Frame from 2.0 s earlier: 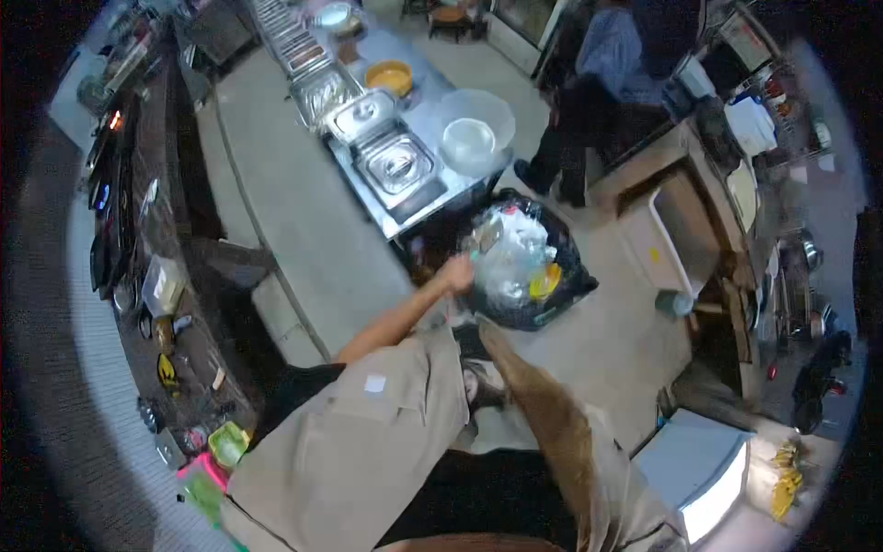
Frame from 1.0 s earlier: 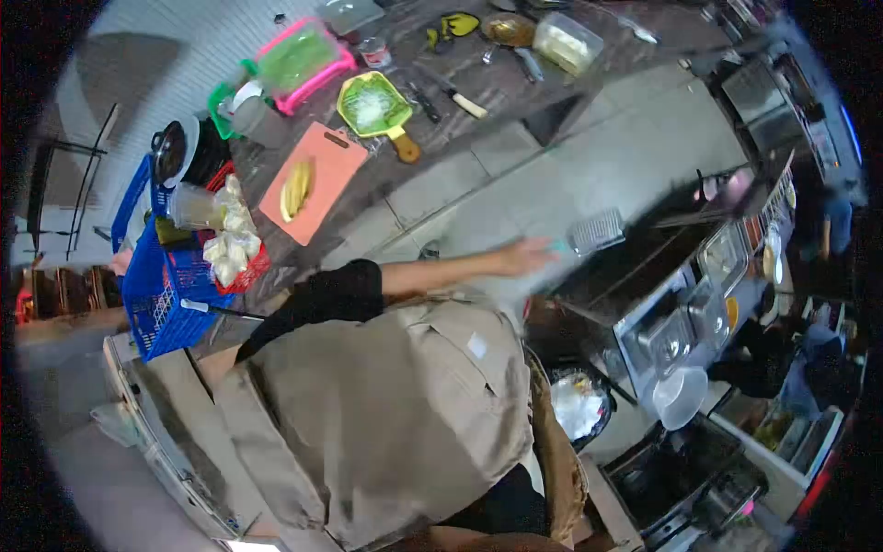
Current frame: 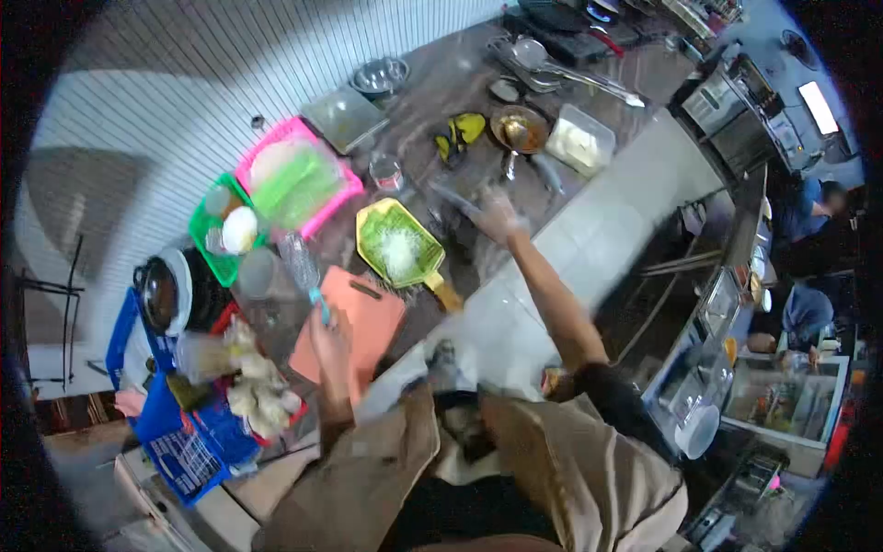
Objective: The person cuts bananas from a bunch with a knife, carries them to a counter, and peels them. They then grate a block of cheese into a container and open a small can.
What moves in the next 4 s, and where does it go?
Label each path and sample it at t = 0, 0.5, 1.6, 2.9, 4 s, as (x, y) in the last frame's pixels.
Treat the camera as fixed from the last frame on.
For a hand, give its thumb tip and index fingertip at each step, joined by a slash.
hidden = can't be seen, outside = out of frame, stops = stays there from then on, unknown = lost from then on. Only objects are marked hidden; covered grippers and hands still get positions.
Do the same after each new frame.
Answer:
metal grater with blue handle: (302, 266) (301, 304) (637, 183) (619, 204) (507, 178)
yellow banana peels: (462, 132) (452, 128) (801, 254) hidden hidden
left hand: (316, 304)/(323, 302) (325, 344)/(333, 344) (641, 216)/(633, 212) (630, 234)/(618, 226) (503, 214)/(517, 209)
right hand: (473, 211)/(479, 196) (445, 115)/(447, 118) (816, 247)/(812, 250) (804, 218)/(801, 216) (719, 321)/(710, 318)

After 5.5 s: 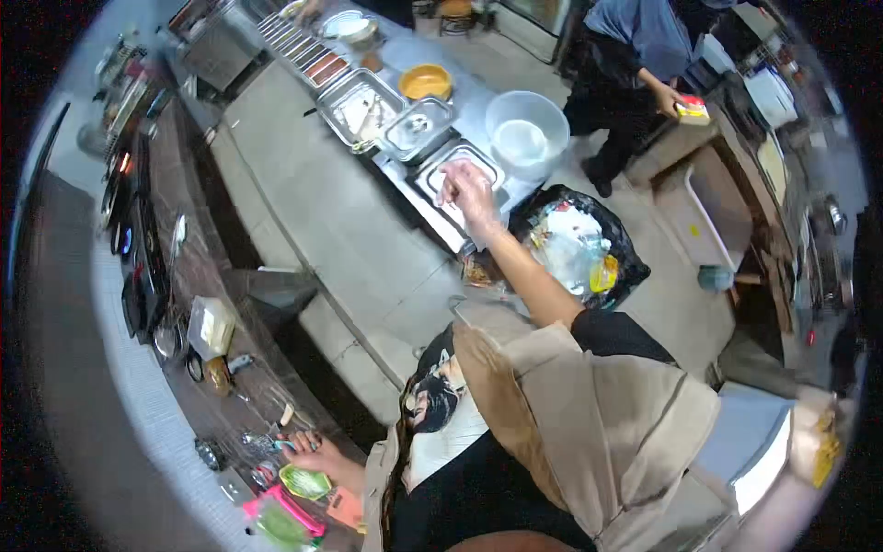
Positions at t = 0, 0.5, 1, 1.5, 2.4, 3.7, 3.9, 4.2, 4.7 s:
metal grater with blue handle: (261, 444) (249, 433) (250, 478) (273, 529) (339, 504) stops
red and yellow cheese box: (691, 109) (691, 109) (630, 302) (463, 332) (271, 451) (246, 495) (257, 493) (253, 507) (239, 487)
kitchen knife with pale handle: (280, 421) (280, 421) (280, 421) (280, 421) (280, 421) (280, 421) (280, 421) (276, 428) (264, 394)
left hand: (278, 444)/(279, 435) (267, 443)/(267, 432) (273, 493)/(272, 484) (296, 531)/(293, 523) (353, 499)/(356, 496) (267, 487)/(269, 487) (281, 482)/(284, 482) (290, 491)/(293, 491) (270, 470)/(275, 468)
right hand: (449, 168)/(442, 173) (574, 243)/(563, 233) (635, 322)/(631, 299) (458, 367)/(449, 348) (280, 446)/(277, 439) (265, 466)/(262, 464) (274, 458)/(268, 459) (285, 425)/(278, 417) (269, 396)/(274, 391)

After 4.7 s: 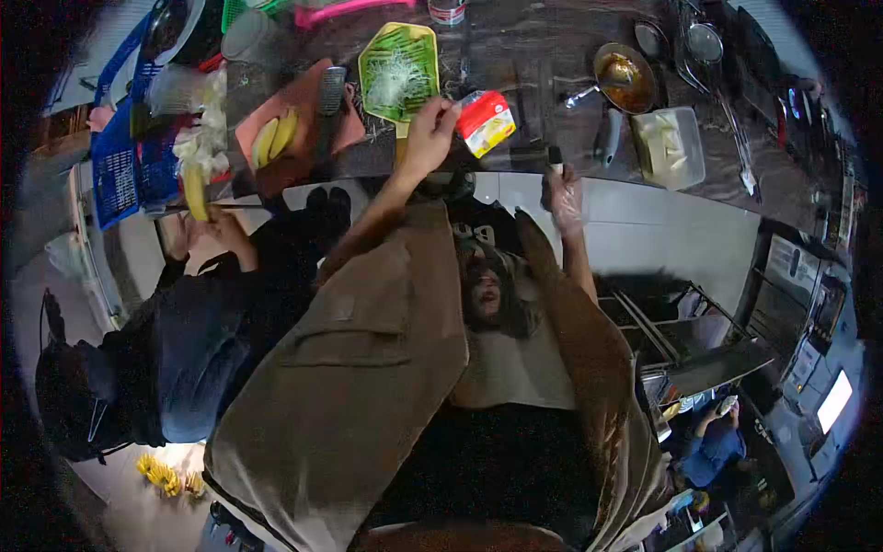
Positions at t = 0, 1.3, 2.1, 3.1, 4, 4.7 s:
red and yellow cheese box: (484, 123) (265, 119) (348, 108) (325, 144) (300, 152) (292, 152)
kitchen knife with pale handle: (552, 138) (480, 94) (439, 43) (388, 132) (350, 161) (319, 156)
left hand: (458, 110)/(454, 114) (261, 123)/(255, 120) (337, 125)/(333, 103) (320, 141)/(310, 134) (306, 169)/(279, 147) (300, 167)/(275, 144)
right hand: (548, 169)/(546, 173) (478, 137)/(475, 141) (369, 94)/(381, 96) (374, 164)/(390, 144) (344, 182)/(350, 171) (299, 183)/(314, 170)

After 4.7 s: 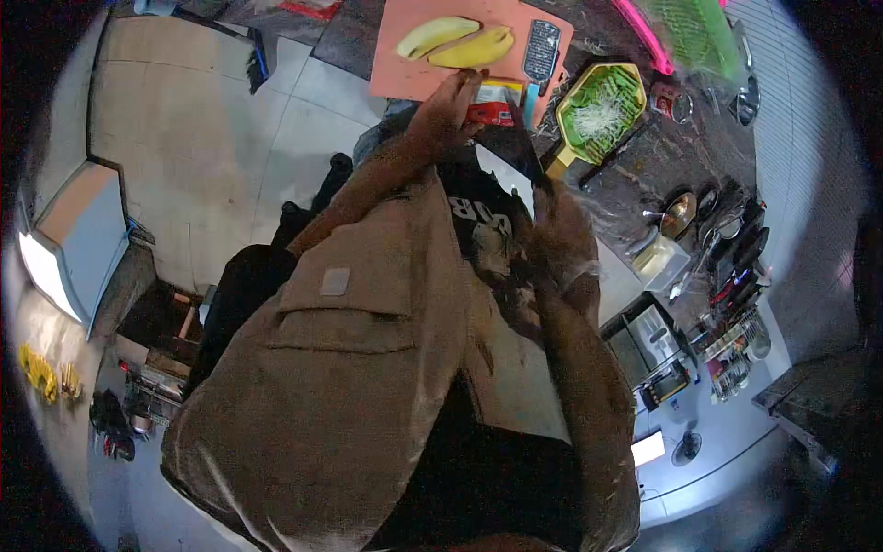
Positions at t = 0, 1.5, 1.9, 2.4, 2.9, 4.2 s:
kitchen knife with pale handle: (526, 145) (520, 138) (521, 137) (522, 141) (514, 147) (510, 156)
right hand: (534, 196)/(544, 185) (522, 174)/(538, 182) (525, 171)/(537, 189) (529, 171)/(538, 190) (508, 192)/(521, 186) (507, 210)/(513, 207)

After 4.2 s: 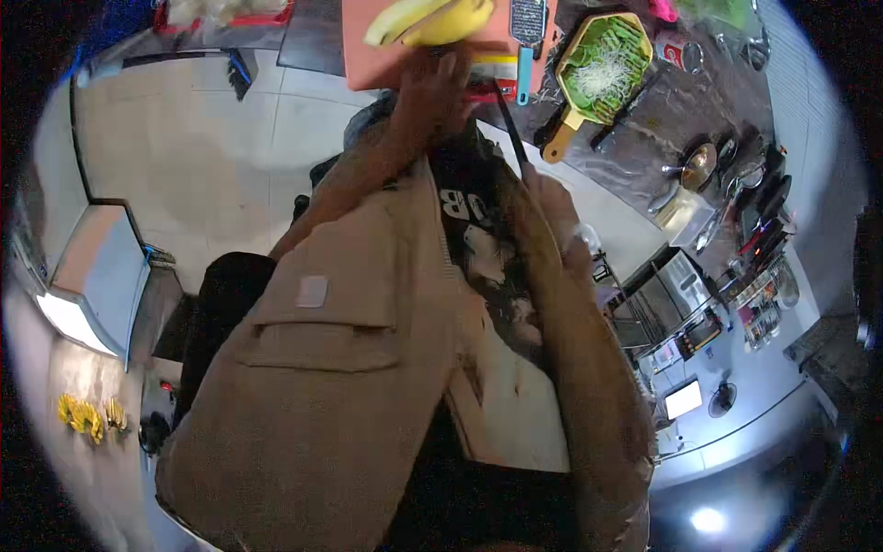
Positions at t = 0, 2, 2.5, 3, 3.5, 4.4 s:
red and yellow cheese box: (488, 79) (483, 74) (635, 191) (625, 207) (619, 196) (616, 196)
kitchen knife with pale handle: (512, 128) (648, 139) (662, 158) stops
left hand: (479, 103)/(470, 55) (528, 147)/(505, 100) (653, 296)/(693, 293) (683, 295)/(672, 272) (676, 267)/(673, 254) (681, 271)/(667, 263)
right hand: (515, 190)/(522, 185) (626, 156)/(632, 160) (704, 266)/(685, 241) (698, 288)/(675, 275) (698, 276)/(678, 257) (690, 268)/(665, 253)

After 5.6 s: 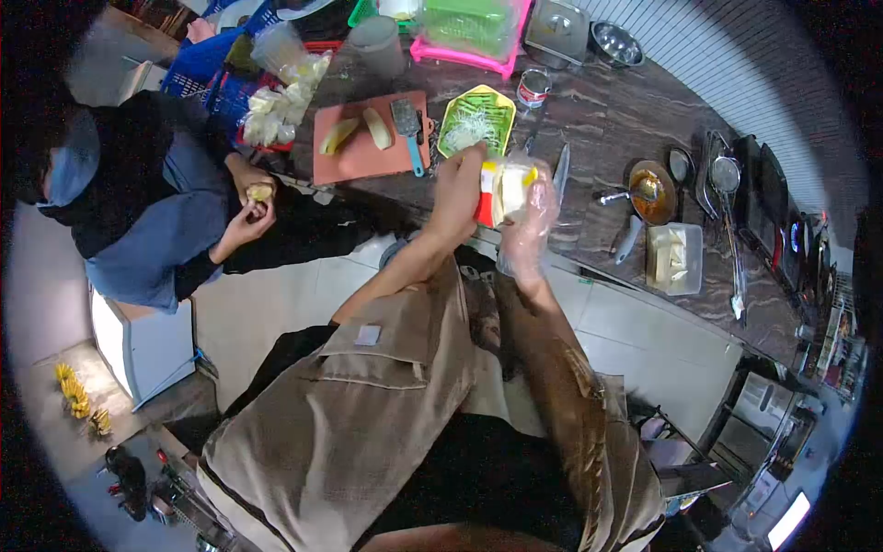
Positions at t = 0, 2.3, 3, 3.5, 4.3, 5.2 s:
metal grater with blue handle: (406, 121) (406, 121) (405, 119) (399, 127) (490, 123) (486, 112)
red and yellow cheese box: (493, 193) (402, 9) (402, 9) (402, 9) hidden hidden
white block of cheese: (515, 189) (545, 222) (527, 166) (563, 166) (532, 132) (520, 117)
left hand: (480, 145)/(495, 162) (404, 1)/(406, 2) (423, 145)/(403, 142) (427, 164)/(420, 156) (487, 153)/(502, 171) (478, 141)/(487, 146)
right hand: (535, 180)/(522, 168) (551, 212)/(556, 213) (547, 168)/(534, 162) (580, 169)/(562, 157) (526, 127)/(529, 124) (513, 116)/(519, 108)

